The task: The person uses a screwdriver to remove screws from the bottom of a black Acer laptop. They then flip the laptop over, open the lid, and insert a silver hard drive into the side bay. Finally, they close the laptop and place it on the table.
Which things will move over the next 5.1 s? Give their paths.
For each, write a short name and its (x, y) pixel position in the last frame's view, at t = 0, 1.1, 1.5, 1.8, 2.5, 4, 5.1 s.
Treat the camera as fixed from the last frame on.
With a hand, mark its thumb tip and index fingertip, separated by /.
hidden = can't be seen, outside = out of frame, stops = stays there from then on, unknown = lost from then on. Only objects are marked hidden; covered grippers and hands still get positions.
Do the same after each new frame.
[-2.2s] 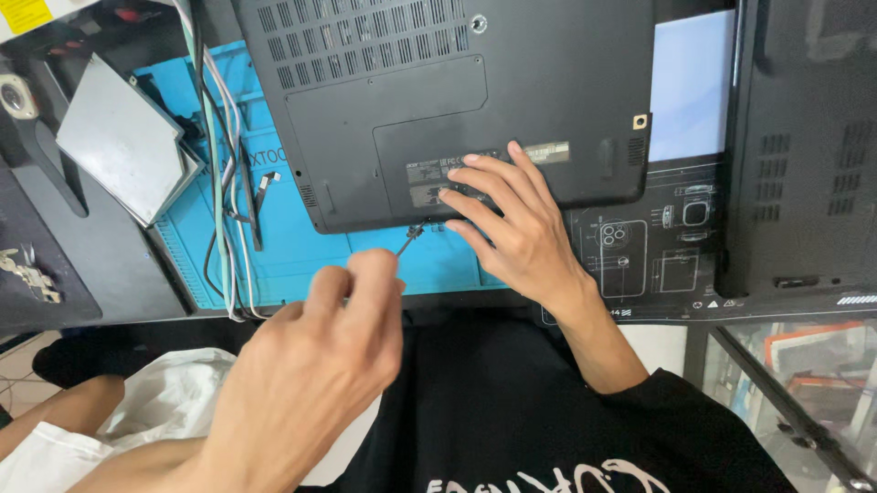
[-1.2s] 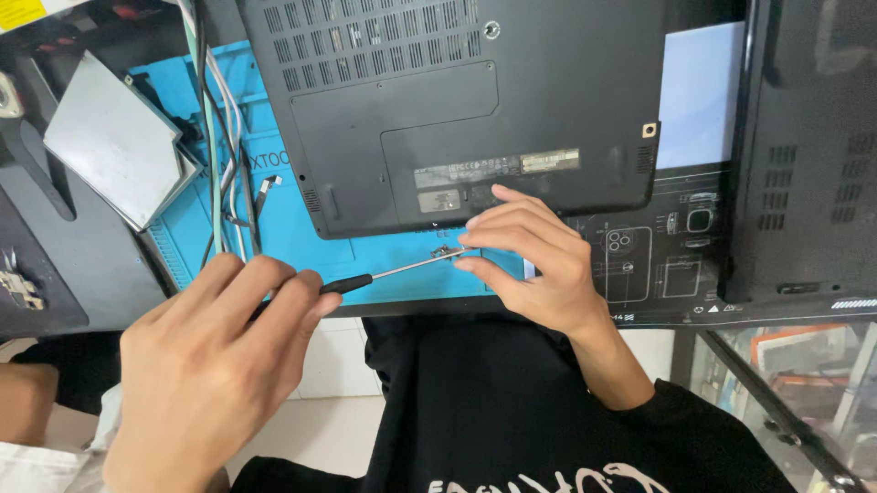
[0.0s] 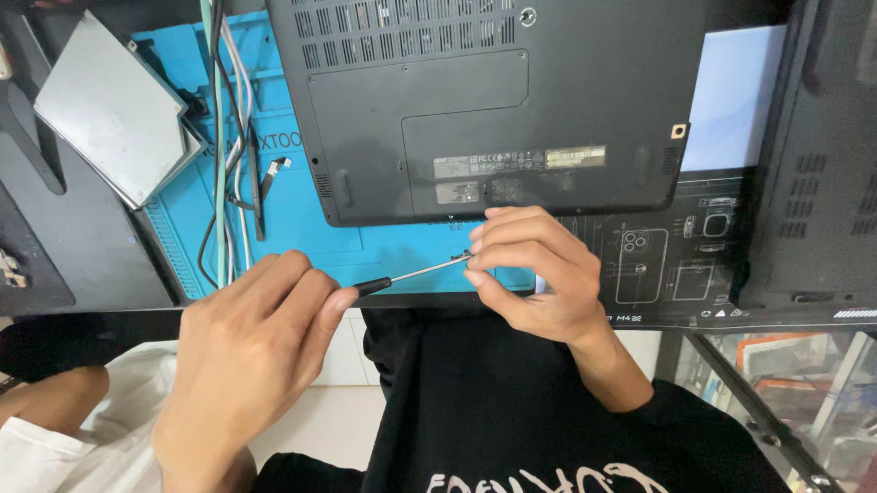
black-handled screwdriver: (382, 283) (419, 273) (499, 266) (531, 255) (596, 250) (610, 244) (415, 281)
cluster of small screws: (465, 257) (504, 228) (557, 223) (583, 218) (619, 216) (613, 216) (493, 258)
left hand: (350, 293)/(313, 310) (377, 305)/(357, 283) (478, 300)/(445, 283) (510, 287)/(472, 283) (588, 310)/(566, 299) (598, 303)/(581, 284) (400, 296)/(381, 281)
right hand: (468, 266)/(477, 260) (524, 218)/(534, 209) (531, 230)/(564, 172) (532, 226)/(562, 171) (539, 217)/(567, 168) (547, 218)/(573, 168) (509, 262)/(513, 251)

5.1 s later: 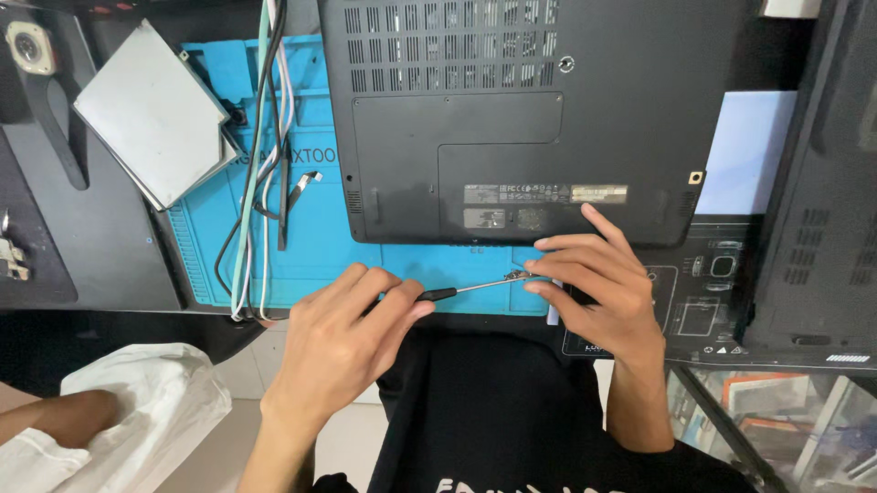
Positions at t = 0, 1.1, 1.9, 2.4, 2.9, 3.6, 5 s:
black-handled screwdriver: (445, 293) (396, 275) (402, 274) (407, 273) (384, 273) (369, 141) (446, 107)
cluster of small screws: (518, 277) (488, 271) (486, 262) (489, 248) (477, 243) (441, 108) (467, 103)
left hand: (429, 307)/(413, 291) (373, 282)/(364, 265) (380, 284)/(369, 266) (382, 281)/(373, 273) (355, 279)/(347, 268) (354, 154)/(327, 156) (356, 178)/(379, 148)
right hand: (528, 282)/(534, 271) (498, 272)/(512, 256) (503, 260)/(505, 253) (506, 253)/(511, 249) (517, 233)/(519, 225) (484, 214)/(487, 157) (484, 212)/(487, 158)

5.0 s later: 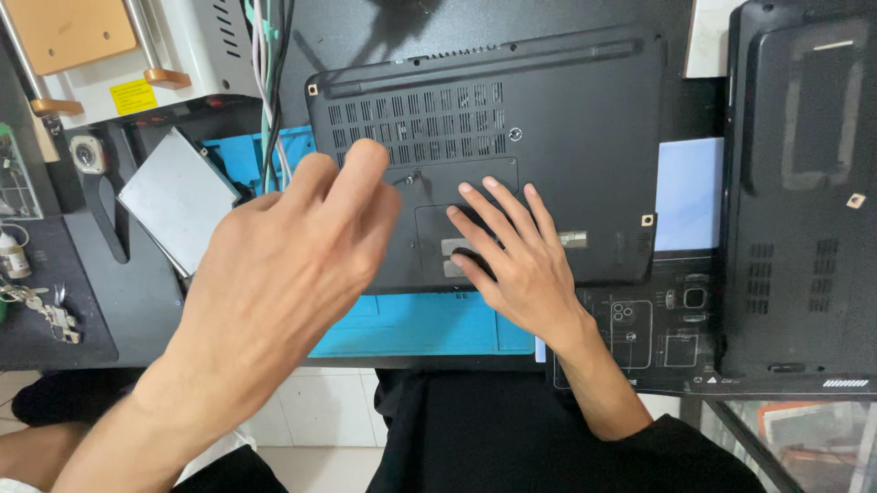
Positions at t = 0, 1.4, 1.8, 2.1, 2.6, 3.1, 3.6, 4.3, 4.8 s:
black-handled screwdriver: (395, 182) (362, 198) (347, 301) (349, 308) (349, 315) (349, 318) (348, 323) (341, 320) (311, 290)
cluster of small screws: (411, 178) (392, 194) (444, 293) (440, 303) (440, 306) (440, 312) (442, 319) (434, 309) (385, 258)
left hand: (325, 242)/(340, 218) (294, 228)/(303, 210) (319, 305)/(303, 297) (321, 311)/(308, 308) (323, 322)/(305, 307) (322, 325)/(306, 315) (318, 327)/(302, 321) (304, 323)/(291, 319) (286, 308)/(268, 301)
right hand: (455, 260)/(452, 214) (457, 262)/(452, 215) (465, 288)/(468, 274) (457, 306)/(463, 287) (452, 310)/(462, 292) (457, 311)/(461, 299) (461, 316)/(468, 313) (478, 298)/(485, 289) (455, 277)/(461, 235)

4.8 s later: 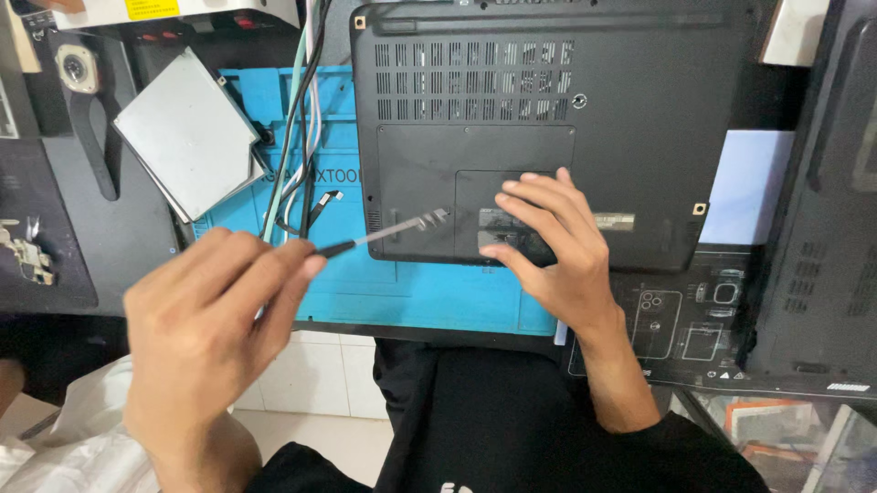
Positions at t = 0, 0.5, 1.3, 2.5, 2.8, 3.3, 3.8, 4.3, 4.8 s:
black-handled screwdriver: (345, 246) (308, 153) (323, 148) (342, 144) (327, 136) (329, 139) (343, 136) (344, 141) (321, 148)
cluster of small screws: (430, 219) (362, 134) (371, 133) (381, 138) (370, 129) (372, 132) (382, 129) (379, 132) (377, 134)
left hand: (317, 264)/(299, 255) (289, 166)/(257, 178) (310, 171)/(285, 160) (325, 170)/(301, 151) (316, 145)/(265, 151) (318, 154)/(257, 169) (322, 167)/(272, 166) (285, 191)/(292, 144) (307, 170)/(313, 147)
right hand: (485, 249)/(499, 204) (483, 233)/(488, 180) stops

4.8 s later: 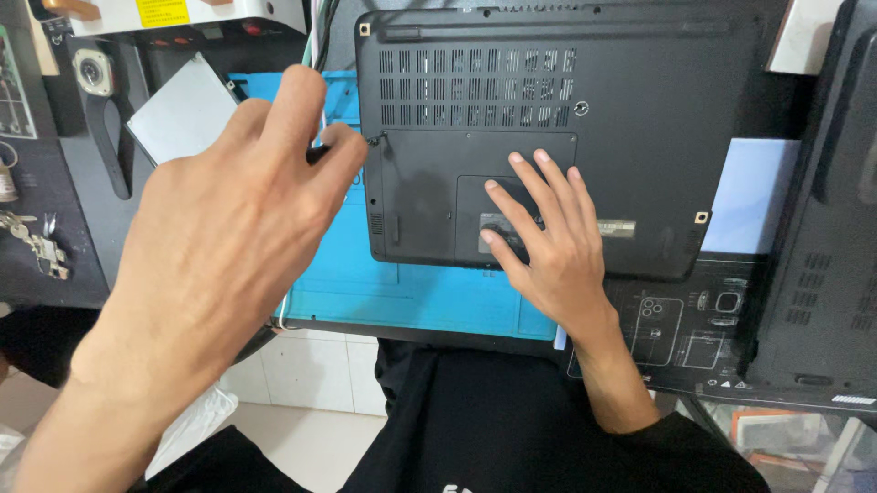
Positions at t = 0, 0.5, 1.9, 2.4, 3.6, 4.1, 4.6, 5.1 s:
black-handled screwdriver: (318, 153) (323, 146) (332, 146) (335, 147) (399, 266) (427, 256) (436, 257) (442, 260)
cluster of small screws: (374, 140) hidden (368, 142) (367, 146) (504, 270) (517, 258) stops
left hand: (304, 175)/(310, 153) (301, 174)/(302, 159) (278, 167)/(265, 173) (280, 161)/(267, 171) (369, 271)/(345, 268) (399, 262)/(379, 253) (409, 261)/(389, 257) (417, 256)/(381, 261)
right hand: (485, 235)/(489, 190) (486, 235)/(490, 191) (485, 238)/(489, 192) (483, 238)/(489, 194) (508, 275)/(522, 255) (530, 261)/(534, 255) (536, 267)/(543, 256) (534, 265)/(536, 258)

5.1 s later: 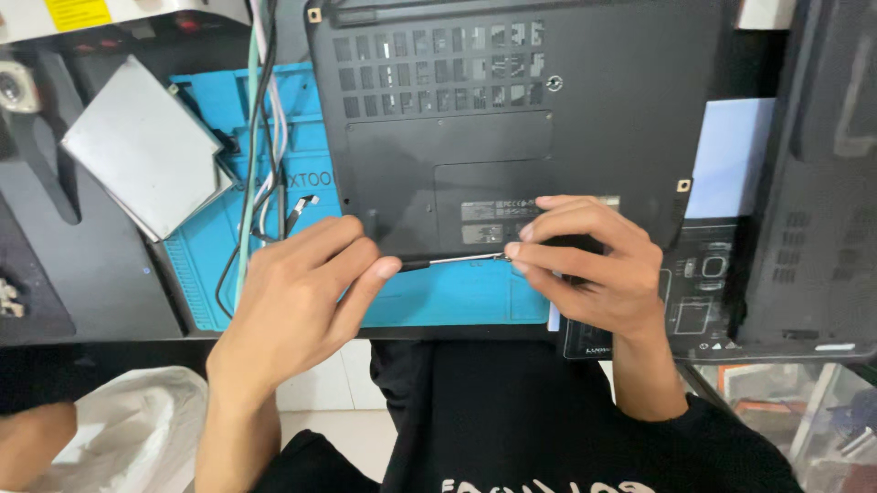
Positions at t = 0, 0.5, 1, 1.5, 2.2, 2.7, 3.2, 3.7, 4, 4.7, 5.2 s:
black-handled screwdriver: (419, 264) (427, 252) (435, 257) (422, 242) (446, 230) (501, 156) (546, 126) hidden hidden hidden hidden
cluster of small screws: (504, 255) (509, 240) (519, 228) (507, 211) (531, 201) (552, 136) hidden hidden hidden hidden hidden
left hand: (393, 264)/(356, 273) (401, 248)/(377, 261) (412, 245)/(390, 288) (402, 247)/(384, 254) (427, 252)/(407, 227) (476, 183)/(445, 170) (519, 158)/(512, 166) (525, 134)/(530, 141) (548, 121)/(538, 116) (542, 147)/(540, 146) (555, 151)/(554, 129)
right hand: (516, 256)/(517, 250) (509, 244)/(516, 245) (517, 224)/(526, 232) (560, 198)/(565, 193) (551, 189)/(569, 180) (548, 173)/(544, 155) (547, 172)/(546, 153) (549, 167)/(555, 147) (549, 169)/(554, 142) (558, 181)/(560, 136) (556, 175)/(565, 140)

